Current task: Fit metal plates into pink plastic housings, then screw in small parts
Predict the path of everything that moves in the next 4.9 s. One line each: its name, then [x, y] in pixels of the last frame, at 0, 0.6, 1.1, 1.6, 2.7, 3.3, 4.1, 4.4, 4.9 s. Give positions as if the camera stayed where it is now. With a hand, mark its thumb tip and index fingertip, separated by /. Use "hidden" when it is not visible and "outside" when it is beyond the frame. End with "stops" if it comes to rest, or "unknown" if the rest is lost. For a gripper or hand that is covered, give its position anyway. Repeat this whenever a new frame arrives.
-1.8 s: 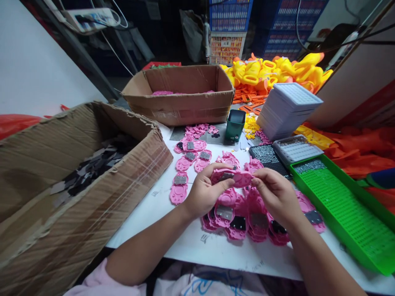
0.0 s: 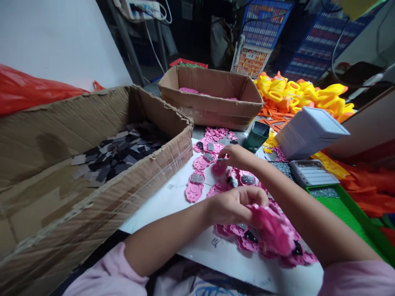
pink housing with metal plate: [272, 229] [276, 214] [284, 191] [287, 199] [274, 207] [272, 209] [285, 212] [265, 185] [273, 175]
left hand: [259, 224]/[259, 211] [266, 208]/[260, 200] [268, 187]/[269, 172] [278, 203]/[265, 173] [264, 188]/[267, 194] [261, 187]/[259, 192] [270, 189]/[264, 192] [249, 164]/[249, 163] [237, 153]/[237, 155]
right hand: [222, 163]/[219, 161] [226, 153]/[226, 157] [300, 196]/[298, 189] [289, 192]/[285, 185] [268, 201]/[273, 195] [286, 211]/[286, 207] [283, 216]/[282, 206] [269, 209]/[272, 193] [268, 193]/[260, 189]

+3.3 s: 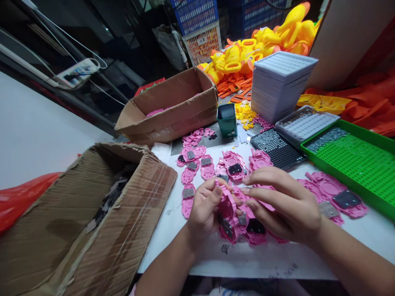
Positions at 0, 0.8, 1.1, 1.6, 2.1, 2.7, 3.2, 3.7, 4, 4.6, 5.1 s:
pink housing with metal plate: [226, 212] [230, 215] [217, 186] [222, 171] stops
pink housing with metal plate: [207, 167] [207, 167] [207, 167] [207, 167] [207, 167] [207, 167] [207, 165] [208, 170] [208, 170] [210, 167] [231, 178]
left hand: [220, 187]/[227, 190] [222, 189]/[228, 190] [203, 168]/[209, 164] [197, 159]/[204, 157] [201, 162]/[201, 161] [206, 171]/[210, 160] [202, 172]/[205, 156] [206, 170]/[206, 162] [206, 168]/[205, 163] [209, 170]/[196, 160] [235, 184]/[217, 164]
right hand: [252, 202]/[246, 200] [248, 211]/[237, 203] [239, 206]/[234, 188] [237, 186]/[231, 184] [233, 177]/[231, 176] [237, 168]/[240, 170] [249, 124]/[254, 120] unknown

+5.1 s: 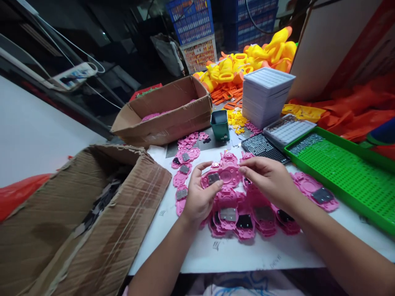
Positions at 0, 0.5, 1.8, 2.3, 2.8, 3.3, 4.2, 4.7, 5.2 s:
pink housing with metal plate: [222, 177] [222, 184] [208, 178] [212, 179] [230, 188] [230, 200] [218, 207] [197, 175] [212, 171]
small pink plastic clip: hidden hidden hidden [227, 143] [226, 169] [223, 181] hidden hidden hidden
left hand: [225, 181]/[210, 164] [225, 189]/[214, 173] [203, 192]/[206, 179] [218, 189]/[210, 161] [245, 203]/[226, 173] [222, 188]/[227, 186] [211, 189]/[215, 190] [196, 165]/[192, 162] [209, 164]/[203, 159]
right hand: [240, 169]/[237, 170] [243, 174]/[242, 179] [196, 148]/[196, 152] [223, 152]/[226, 144] [234, 180]/[223, 173] [233, 187]/[224, 182] [234, 195]/[228, 189] [249, 169]/[242, 167] [241, 170]/[238, 171]

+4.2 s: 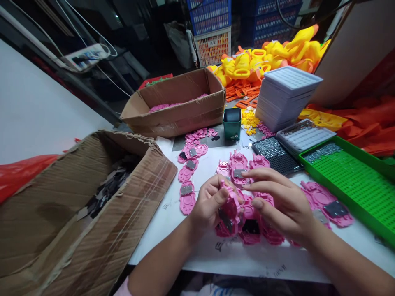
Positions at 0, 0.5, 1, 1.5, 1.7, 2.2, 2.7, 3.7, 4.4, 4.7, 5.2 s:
pink housing with metal plate: [229, 209] [206, 172] [220, 169] [224, 171] stops
pink housing with metal plate: [187, 198] [187, 198] [187, 198] [187, 198] [189, 199] [188, 188] [184, 171] [197, 166] [180, 162] [194, 168] [224, 183]
small pink plastic button: hidden hidden hidden hidden hidden hidden hidden [189, 241] [185, 231] [217, 210] [252, 185]
left hand: [226, 190]/[227, 191] [207, 162]/[202, 159] [218, 161]/[211, 156] [200, 168]/[194, 172] [197, 185]/[185, 182] [198, 187]/[192, 171] [198, 167]/[192, 156] [196, 165]/[183, 162] [179, 160]/[170, 157] [193, 167]/[184, 158] [220, 183]/[209, 171]
right hand: [251, 200]/[244, 193] [268, 174]/[261, 171] [257, 173]/[253, 174] [265, 169]/[263, 167] [283, 131]/[281, 130] [254, 132]/[259, 127] [250, 131]/[255, 126] [250, 187]/[249, 186] [187, 253]/[188, 253] [228, 211]/[222, 215] [252, 186]/[254, 183]

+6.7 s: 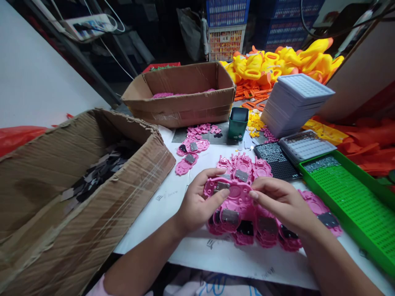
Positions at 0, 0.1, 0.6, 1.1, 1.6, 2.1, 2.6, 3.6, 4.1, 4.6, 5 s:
pink housing with metal plate: [229, 192] [228, 193] [216, 185] [214, 181] [238, 202] [242, 205] [243, 208] [231, 210] [233, 218] [216, 199] [201, 178]
left hand: [227, 192]/[224, 176] [225, 189]/[222, 173] [219, 199]/[222, 166] [221, 189]/[220, 170] [233, 204]/[237, 179] [238, 197]/[239, 179] [241, 198]/[239, 187] [226, 199]/[226, 203] [233, 206]/[233, 204] [212, 178]/[214, 181] [201, 160]/[197, 164]
right hand: [251, 194]/[253, 204] [257, 189]/[251, 197] [199, 141]/[202, 141] [205, 136]/[206, 137] [261, 190]/[255, 183] [253, 197]/[246, 188] [249, 199]/[246, 193] [238, 209]/[240, 203] [239, 232]/[243, 211] [255, 218]/[255, 205] [263, 206]/[264, 194]

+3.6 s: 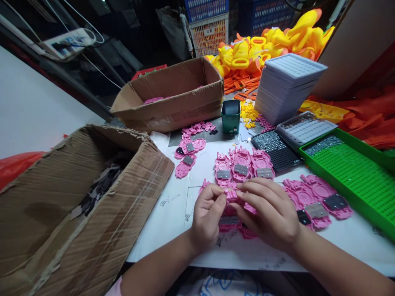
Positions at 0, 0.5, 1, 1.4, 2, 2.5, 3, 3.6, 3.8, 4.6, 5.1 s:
pink housing with metal plate: [230, 207] [234, 215] [215, 198] [198, 179] [212, 186] [205, 198] stops
pink housing with metal plate: [185, 165] [185, 165] [185, 165] [185, 165] [185, 165] [185, 165] [185, 165] [185, 165] [186, 162] [194, 155] [196, 154]
left hand: [224, 196]/[226, 200] [230, 203]/[232, 201] [206, 178]/[210, 180] [194, 161]/[191, 165] [209, 172]/[204, 167] [207, 179]/[209, 174] [204, 175]/[202, 167] [197, 170]/[193, 170] [189, 168]/[183, 161] [195, 165]/[185, 145] [197, 165]/[187, 146]
right hand: [237, 205]/[237, 199] [239, 228]/[240, 207] [254, 213]/[250, 199] [260, 198]/[258, 186] [254, 199]/[251, 192] [248, 202]/[245, 194] [248, 202]/[245, 195] [250, 198]/[247, 195] [267, 162]/[265, 164] [251, 129]/[254, 125] [251, 125]/[254, 123]

